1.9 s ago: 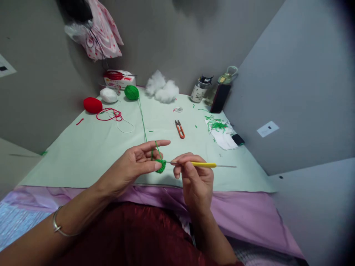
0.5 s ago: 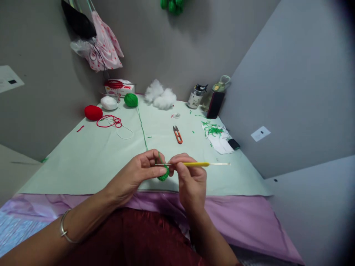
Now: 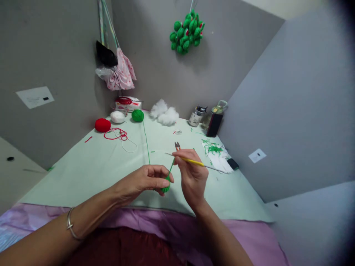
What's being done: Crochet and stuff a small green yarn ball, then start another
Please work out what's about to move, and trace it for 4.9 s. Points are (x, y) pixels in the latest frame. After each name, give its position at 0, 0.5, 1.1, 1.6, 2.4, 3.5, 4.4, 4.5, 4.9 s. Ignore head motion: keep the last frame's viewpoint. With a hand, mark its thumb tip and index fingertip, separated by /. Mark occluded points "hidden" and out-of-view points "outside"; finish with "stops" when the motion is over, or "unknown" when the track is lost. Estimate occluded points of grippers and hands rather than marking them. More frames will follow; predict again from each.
small green crochet piece: (166, 185) (154, 149) (156, 153) (150, 155) (153, 148) (168, 144) (154, 147) (152, 148) (158, 154)
yellow crochet hook: (192, 161) (191, 125) hidden hidden (159, 150) stops
left hand: (172, 183)/(172, 184) (160, 142)/(156, 148) (161, 146)/(159, 151) (156, 150)/(154, 153) (154, 141)/(154, 145) (144, 139)/(148, 138) (152, 146)/(155, 145) (151, 148)/(155, 145) (156, 122)/(156, 120)
right hand: (179, 157)/(173, 156) (182, 124)/(177, 129) (162, 142)/(163, 147) (161, 144)/(165, 155) (177, 133)/(175, 132) (168, 136)/(166, 136) (155, 152)/(151, 157) (154, 153)/(151, 157) (164, 137)/(162, 137)

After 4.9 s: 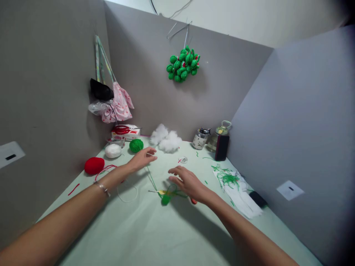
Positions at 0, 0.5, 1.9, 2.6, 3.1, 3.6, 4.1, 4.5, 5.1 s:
small green crochet piece: (165, 199) (165, 199) (165, 199) (165, 199) (165, 199) (166, 197) (167, 194) (168, 195) (161, 192)
tuft of white stuffing: hidden hidden (162, 140) (151, 155) (157, 191) (142, 190) (146, 206) (153, 198) (152, 192)
left hand: (158, 156)/(158, 153) (164, 139)/(163, 136) (166, 133)/(166, 131) (158, 140)/(160, 141) (171, 179)/(170, 179) (149, 166)/(149, 184) (162, 187)/(160, 185) (169, 196)/(168, 191) (163, 196)/(159, 192)
right hand: (170, 177)/(167, 175) (168, 148)/(164, 146) (159, 144)/(160, 140) (147, 170)/(136, 175) unknown

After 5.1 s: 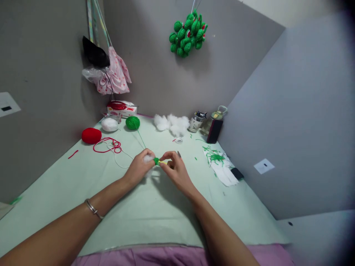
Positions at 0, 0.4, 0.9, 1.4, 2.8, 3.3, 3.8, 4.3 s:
small green crochet piece: (156, 160) (154, 166) (164, 160) (163, 162) (145, 176) (160, 165) (163, 159) (159, 162)
tuft of white stuffing: (149, 159) (146, 158) (156, 163) (152, 166) hidden (154, 159) (158, 166) (153, 165)
left hand: (158, 162)/(155, 160) (149, 142)/(154, 145) (162, 159)/(162, 156) (160, 154)/(158, 161) unknown
right hand: (160, 164)/(162, 162) (156, 166)/(157, 175) (164, 159)/(168, 168) (162, 162)/(164, 172) (148, 176)/(157, 185) (161, 162)/(165, 173) (164, 165)/(168, 171) (159, 167)/(160, 172)

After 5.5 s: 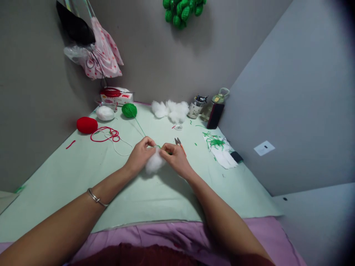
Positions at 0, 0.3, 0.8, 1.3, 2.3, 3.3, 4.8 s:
right hand: (159, 151)/(165, 157) (163, 148)/(169, 155) (161, 147)/(164, 154) (160, 154)/(160, 152) (160, 151)/(162, 156) (165, 146)/(167, 145) (162, 150)/(165, 156)

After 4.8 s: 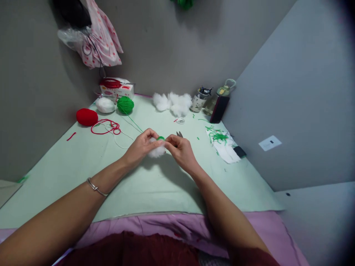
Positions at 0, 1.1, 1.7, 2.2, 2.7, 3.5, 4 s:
right hand: (163, 143)/(166, 149) (159, 144)/(162, 151) (162, 145)/(163, 147) (165, 142)/(167, 150) (159, 139)/(165, 148) (161, 144)/(166, 148) (158, 148)/(159, 153)

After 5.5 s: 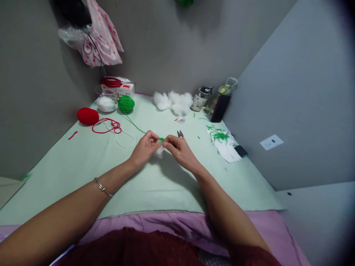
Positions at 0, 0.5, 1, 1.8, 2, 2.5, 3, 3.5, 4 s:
tuft of white stuffing: (159, 151) (160, 147) (156, 149) (157, 149) (158, 141) (159, 146) (160, 147) (155, 149) (162, 148)
left hand: (166, 142)/(158, 140) (164, 140)/(159, 139) (162, 142)/(155, 138) (161, 141)/(155, 137) (158, 130)/(160, 134) (166, 140)/(163, 135) (166, 140)/(164, 136) (159, 140)/(156, 139) (165, 141)/(158, 138)

